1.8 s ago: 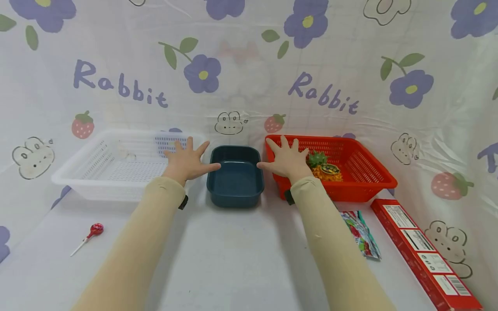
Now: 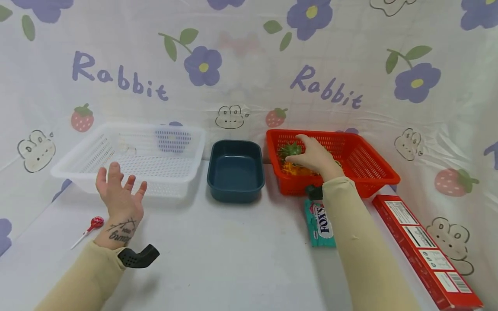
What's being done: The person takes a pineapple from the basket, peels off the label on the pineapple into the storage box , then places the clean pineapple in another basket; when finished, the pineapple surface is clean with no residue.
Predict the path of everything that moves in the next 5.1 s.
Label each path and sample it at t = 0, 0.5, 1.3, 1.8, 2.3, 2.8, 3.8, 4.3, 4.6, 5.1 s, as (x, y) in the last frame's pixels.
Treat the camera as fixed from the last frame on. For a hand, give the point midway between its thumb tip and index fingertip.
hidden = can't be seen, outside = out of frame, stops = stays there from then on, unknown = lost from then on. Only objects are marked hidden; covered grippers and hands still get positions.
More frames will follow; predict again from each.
toy pineapple: (293, 162) (294, 161) (294, 163) (293, 162) (293, 161) (295, 159) (285, 148) (246, 185) (232, 226) (229, 241)
left hand: (127, 162) (119, 174) (123, 172) (121, 172) (122, 172) (126, 175) stops
right hand: (292, 149) (289, 154) (287, 163) (289, 165) (286, 164) (289, 162) (282, 147) (254, 185) (241, 223) (241, 240)

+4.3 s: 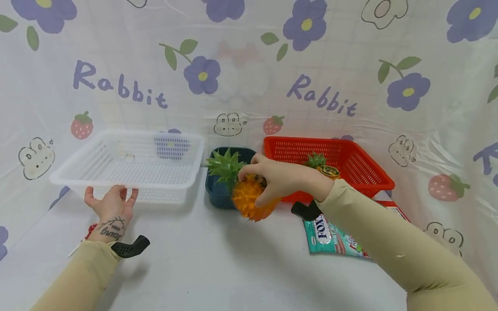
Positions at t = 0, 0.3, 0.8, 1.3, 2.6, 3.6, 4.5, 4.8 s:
toy pineapple: (244, 190) (230, 231) (228, 246) (228, 246) (231, 248) (229, 223) stops
round black and gold sticker label: hidden hidden hidden hidden (245, 236) (245, 211) stops
left hand: (125, 179) (126, 179) (126, 179) (156, 185) (215, 234) (215, 213) stops
right hand: (253, 190) (240, 228) (239, 245) (242, 244) (255, 235) (253, 213) (253, 189) (246, 195)

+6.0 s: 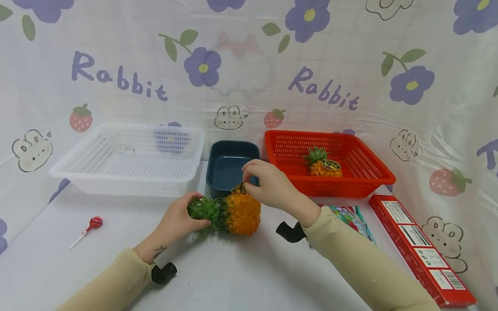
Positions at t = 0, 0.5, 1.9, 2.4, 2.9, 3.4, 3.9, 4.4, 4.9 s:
round black and gold sticker label: (240, 189) (238, 165) (248, 186) stops
left hand: (215, 205) (216, 205) (216, 205) (217, 205) (217, 205) (228, 196) (259, 194) (258, 201) (254, 207)
right hand: (251, 182) (249, 166) (290, 156) (350, 170) (351, 177) stops

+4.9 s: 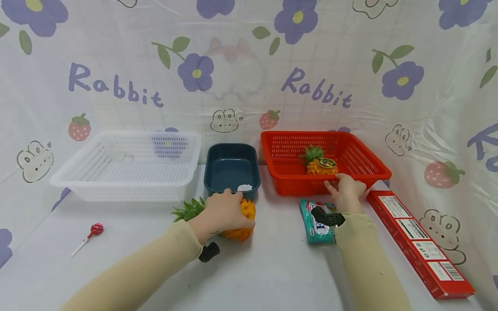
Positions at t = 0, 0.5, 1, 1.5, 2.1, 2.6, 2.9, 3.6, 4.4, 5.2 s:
toy pineapple: (227, 220) (213, 232) (188, 245) (183, 246) (177, 247) (174, 244) (175, 224) (168, 137) (166, 157) (170, 170)
left hand: (252, 207) (237, 225) (204, 248) (214, 223) (204, 238) (202, 236) (201, 215) (192, 140) (189, 155) (198, 158)

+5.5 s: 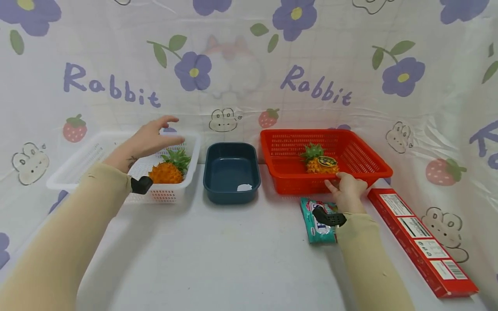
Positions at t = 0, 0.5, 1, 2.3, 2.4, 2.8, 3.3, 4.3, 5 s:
left hand: (193, 132) (147, 144) (114, 184) stops
right hand: (348, 173) (347, 174) (346, 174) (357, 149) (353, 140) (328, 122) (307, 147) (304, 156) (305, 159)

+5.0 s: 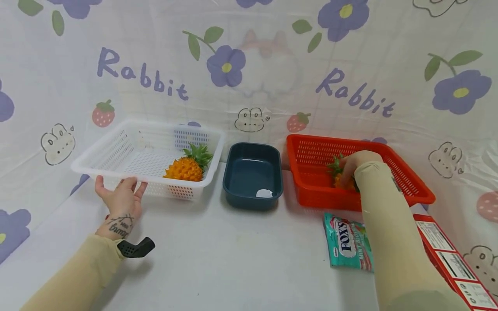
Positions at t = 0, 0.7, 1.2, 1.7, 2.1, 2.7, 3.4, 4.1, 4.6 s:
toy pineapple: (342, 174) (343, 172) (342, 164) (322, 157) (295, 160) (259, 210) (251, 243) (249, 243) (251, 240)
left hand: (135, 171) (135, 172) (136, 172) (136, 173) (137, 172) (137, 173) (138, 173) (230, 218) (230, 226)
right hand: (334, 170) (335, 170) (332, 163) (316, 157) (296, 163) (273, 216) (267, 244) (265, 244) (278, 211)

